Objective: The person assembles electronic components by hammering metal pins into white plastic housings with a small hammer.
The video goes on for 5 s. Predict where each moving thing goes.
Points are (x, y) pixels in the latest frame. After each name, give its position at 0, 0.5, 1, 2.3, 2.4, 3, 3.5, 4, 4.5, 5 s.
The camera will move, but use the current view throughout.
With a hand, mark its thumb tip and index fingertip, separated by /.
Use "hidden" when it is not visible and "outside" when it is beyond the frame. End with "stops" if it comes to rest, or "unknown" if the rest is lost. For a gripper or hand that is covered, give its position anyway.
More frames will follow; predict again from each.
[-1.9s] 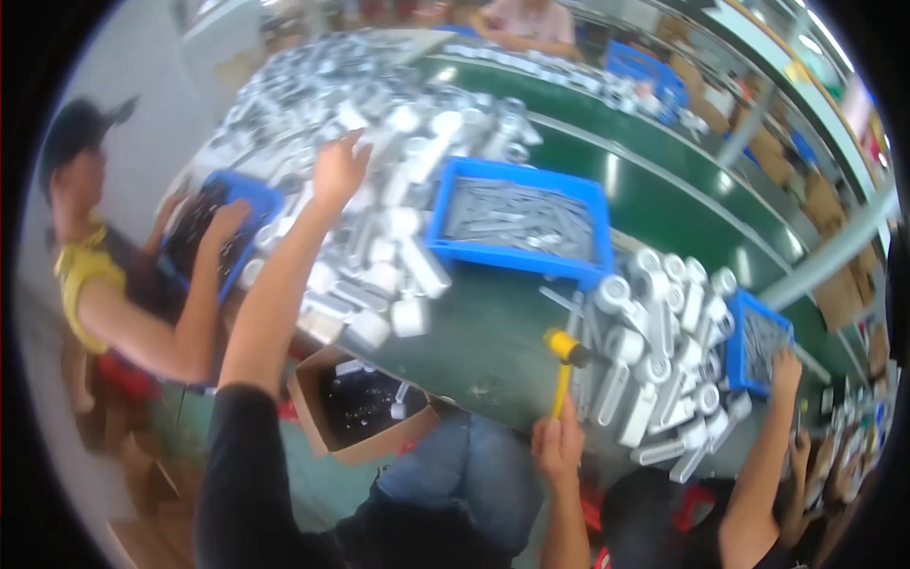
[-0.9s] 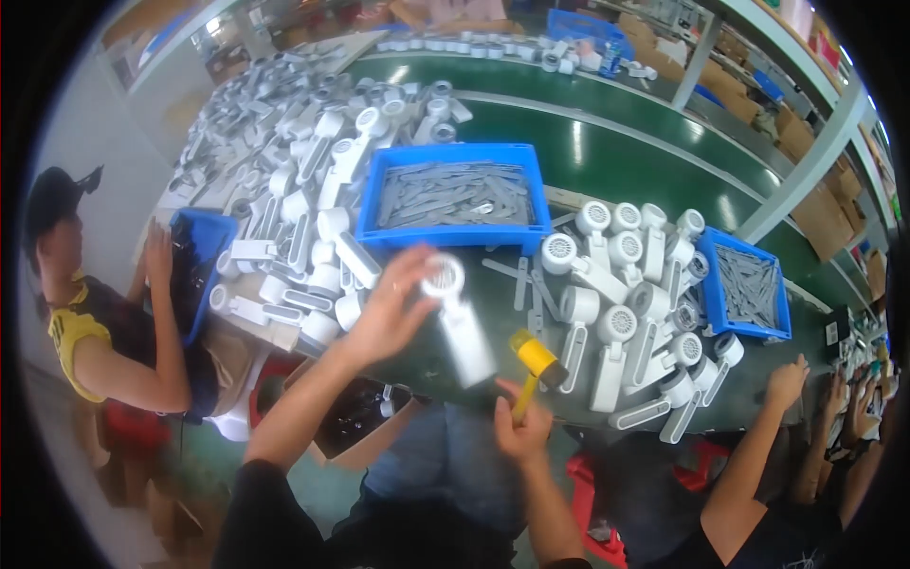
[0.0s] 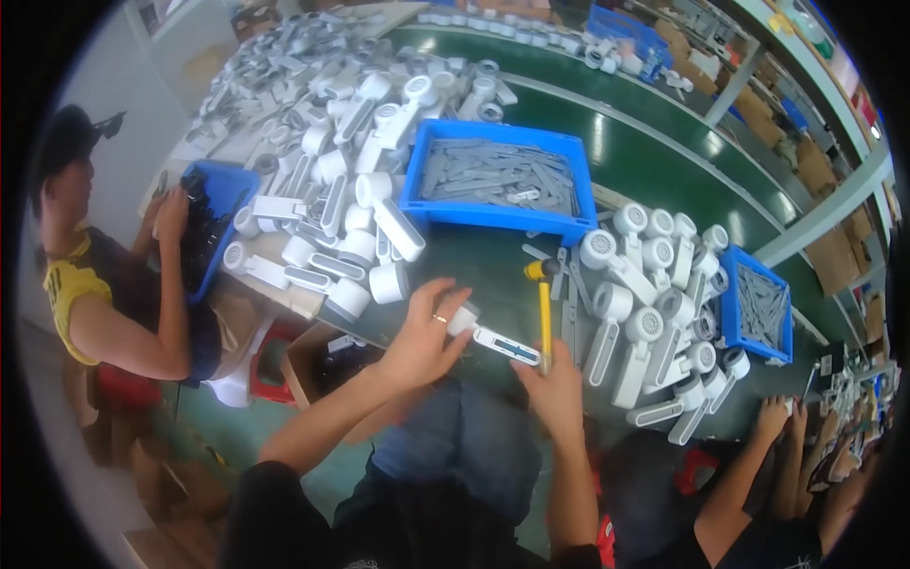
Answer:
small yellow mallet: (545, 306) (591, 336) (595, 348) (565, 302) (565, 304) (578, 382) (554, 374) (563, 375) (556, 347) (530, 330)
white handheld fan housing: (486, 334) (479, 338) (479, 338) (495, 335) (496, 336) (496, 328) (499, 330) (502, 329) (511, 292) (508, 300)
gray cover strip: hidden hidden (516, 332) (513, 339) (514, 339) (519, 339) (519, 339) (516, 342) (491, 299) (490, 304)
left hand: (466, 333)/(468, 287) (535, 182)/(547, 179) (518, 328)/(509, 322) (488, 347)/(502, 341) (487, 347)/(504, 341) (486, 337)/(512, 334) (491, 338)/(511, 335) (491, 325)/(516, 326) (472, 324)/(483, 302) (474, 327)/(483, 309)
right hand: (519, 361)/(541, 343) (540, 367)/(556, 346) (548, 377)/(556, 354) (533, 335)/(532, 337) (534, 334)/(532, 337) (562, 440)/(580, 402) (548, 436)/(565, 397) (553, 430)/(570, 394) (549, 409)/(564, 371) (523, 385)/(543, 347)

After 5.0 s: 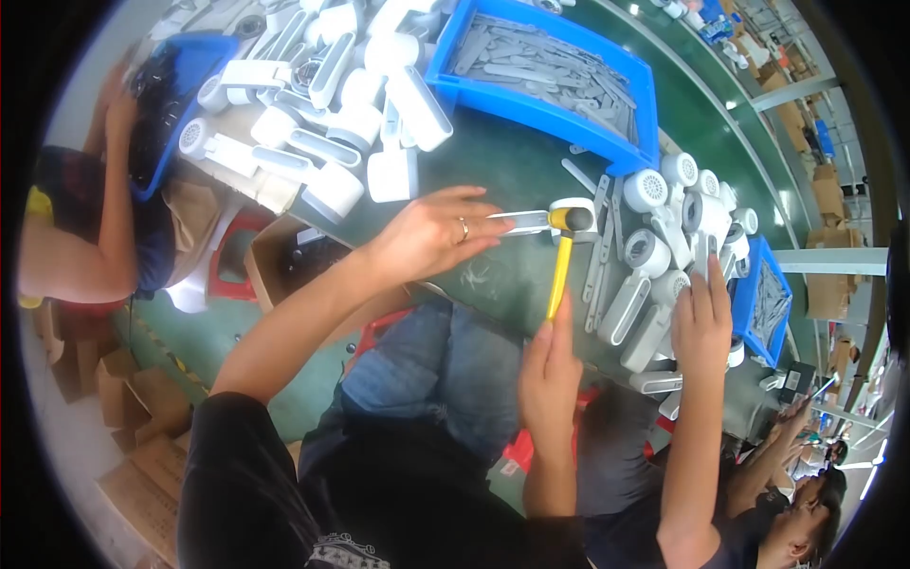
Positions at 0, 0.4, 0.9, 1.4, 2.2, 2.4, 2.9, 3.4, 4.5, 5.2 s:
small yellow mallet: (560, 265) (616, 286) (542, 273) (598, 268) (594, 278) (581, 312) (586, 311) (587, 248) (621, 272) (594, 229)
gray cover strip: (519, 222) (522, 224) (501, 227) (520, 226) hidden hidden hidden hidden hidden hidden
white handheld fan housing: hidden hidden hidden hidden (695, 238) (693, 225) (692, 204) (513, 241) (509, 230) (521, 256)
left hand: (493, 246)/(510, 227) (492, 247)/(511, 228) (488, 247)/(498, 151) (488, 245)/(504, 221) outside (681, 187)/(692, 161) (670, 172)/(687, 122) (463, 246)/(499, 184) (539, 263)/(537, 239) (518, 263)/(537, 241)
right hand: (542, 329)/(570, 287) (582, 367)/(610, 318) (533, 352)/(559, 299) (575, 327)/(591, 286) (567, 322)/(584, 286) (541, 324)/(567, 295) (547, 323)/(560, 302) (551, 292)/(585, 263) (556, 300)/(566, 273) (559, 278)/(555, 269)

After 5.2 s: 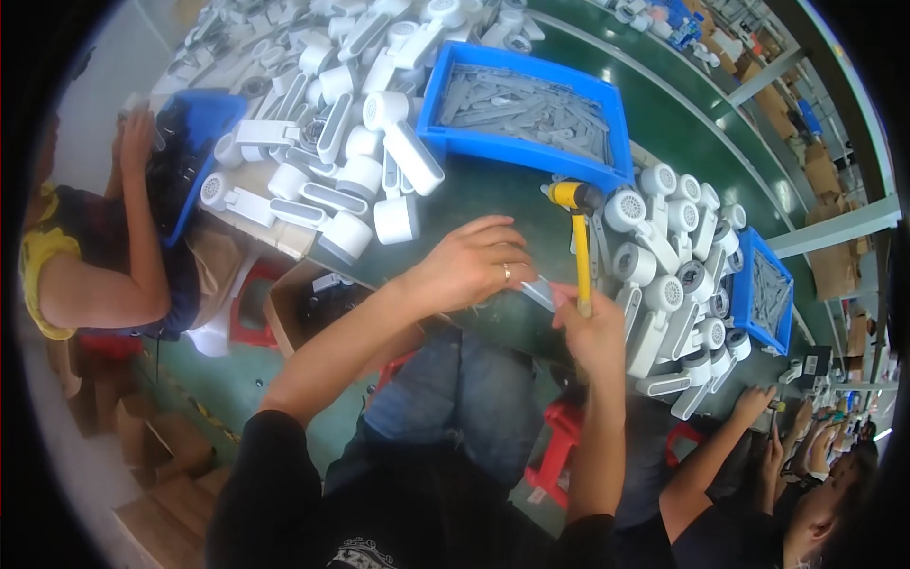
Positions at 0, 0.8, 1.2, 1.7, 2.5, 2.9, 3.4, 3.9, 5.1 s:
small yellow mallet: (582, 246) (602, 275) (577, 342) (583, 337) (587, 318) (562, 302) (565, 303) (579, 315) (575, 261)
white handheld fan housing: (518, 279) (523, 273) (523, 273) (531, 285) (540, 263) (539, 263) (538, 267) (536, 272) hidden
gray cover strip: (536, 290) (544, 287) (543, 288) (545, 301) (519, 267) (518, 266) (517, 271) (511, 274) hidden
left hand: (516, 285)/(530, 263) (505, 282)/(539, 284) (511, 281)/(540, 281) (517, 281)/(544, 284) (494, 290)/(511, 270) (495, 292)/(514, 276) (493, 292)/(514, 273) (494, 296)/(501, 226) (345, 36)/(329, 34)
right hand: (555, 294)/(551, 287) (581, 324)/(584, 302) (566, 405)/(586, 366) (573, 393)/(587, 357) (573, 381)/(590, 343) (558, 369)/(581, 327) (564, 363)/(584, 321) (560, 382)/(584, 334) (566, 315)/(577, 283)

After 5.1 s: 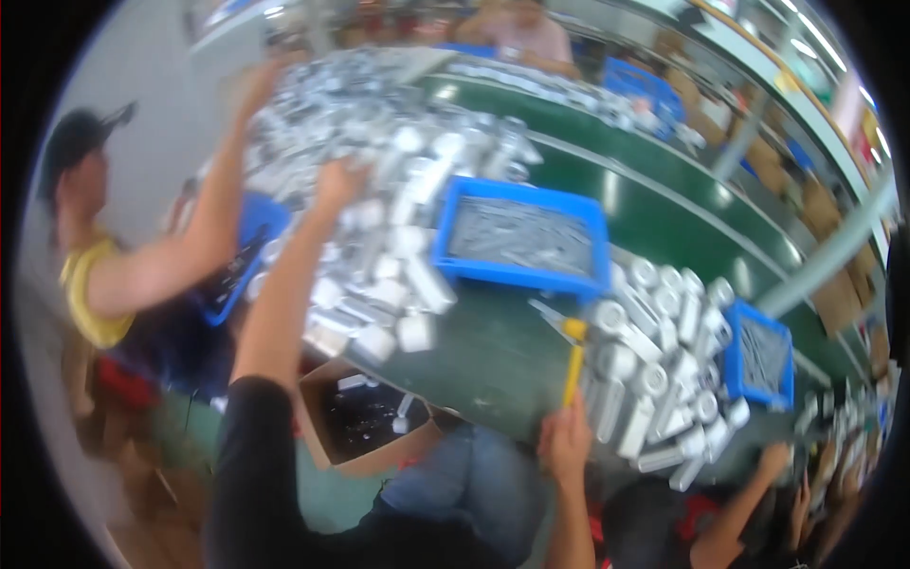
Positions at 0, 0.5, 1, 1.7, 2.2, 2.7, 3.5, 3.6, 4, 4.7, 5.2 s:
small yellow mallet: (573, 367) (573, 412) (589, 427) (595, 415) (616, 393) (618, 371) (574, 362) (574, 361) (592, 424) (603, 440) (585, 430)
white handheld fan housing: hidden (635, 306) (571, 339) (510, 374) (510, 374) (517, 377) (521, 382) (522, 383) (525, 378) (534, 385) (536, 363)
gray cover strip: hidden hidden hidden hidden (561, 265) (553, 379) (534, 387) (534, 389) (542, 389) (545, 396) (519, 376)
left hand: (388, 166)/(374, 161) (614, 293)/(633, 290) (547, 325)/(555, 318) (511, 212)/(509, 208) (550, 279)/(559, 257) (517, 384)/(535, 336) (512, 390)/(525, 383) (512, 390)/(528, 384) (521, 389)/(535, 388) (523, 387)/(542, 384) (513, 398)/(518, 355)
right hand: (565, 413)/(576, 386) (544, 423)/(559, 403) (554, 429)/(562, 415) (556, 424)/(559, 413) (573, 416)/(578, 398) (571, 394)/(570, 392) (547, 390)/(549, 389) (547, 391)/(546, 391) (579, 474)/(599, 437) (579, 485)/(599, 452) (569, 479)/(587, 445)

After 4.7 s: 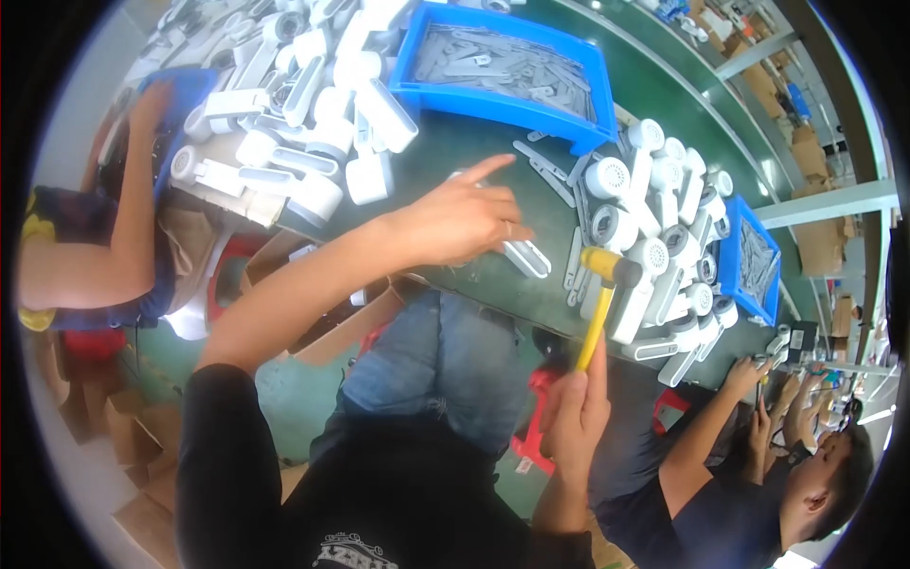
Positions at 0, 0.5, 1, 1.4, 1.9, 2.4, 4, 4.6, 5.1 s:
small yellow mallet: (597, 316) (576, 302) (552, 261) (531, 183) (535, 176) (590, 229) (556, 254) (498, 261) (529, 260)
white handheld fan housing: (509, 242) (512, 215) (527, 221) stops
gray cover strip: (526, 256) (493, 231) (497, 219) (483, 220) (485, 218) (503, 218) (502, 220) (507, 225) (492, 220)
left hand: (498, 244)/(521, 242) (486, 258)/(492, 204) (484, 234)/(481, 144) (484, 237)/(467, 143) (485, 235)/(465, 142) (474, 236)/(486, 218) (480, 233)/(461, 139) (483, 237)/(455, 142) (482, 236)/(452, 138)
right hand: (571, 370)/(592, 329) (560, 362)/(577, 319) (538, 331)/(565, 281) (497, 222)/(513, 204) (496, 215)/(505, 209) (567, 286)/(584, 248) (534, 321)/(545, 267) (514, 327)/(517, 269) (535, 326)/(547, 273)

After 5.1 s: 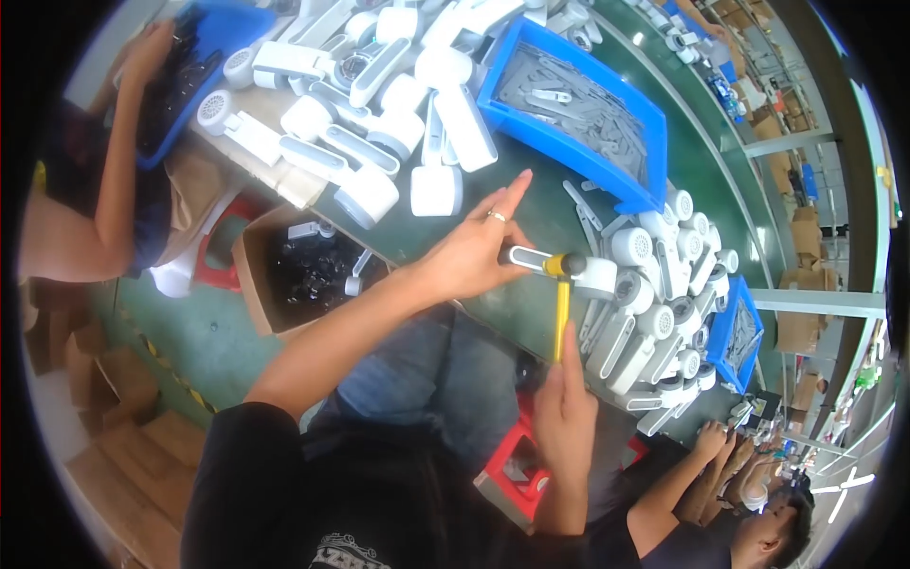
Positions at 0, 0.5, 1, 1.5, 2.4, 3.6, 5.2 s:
small yellow mallet: (562, 307) (605, 323) (616, 340) (543, 296) (604, 301) (635, 316) (640, 340)
white handheld fan housing: hidden hidden hidden hidden hidden (575, 293) (539, 273)
left hand: (519, 271)/(519, 169) (519, 276)/(551, 261) (518, 270)/(545, 226) (514, 267)/(531, 189) outside (514, 267)/(532, 276) (538, 312)/(554, 273)
right hand: (555, 370)/(576, 323) (583, 380)/(610, 340) (575, 404)/(612, 358) (533, 361)/(559, 317) (575, 336)/(585, 313) (609, 336)/(586, 333) (590, 348)/(586, 340)

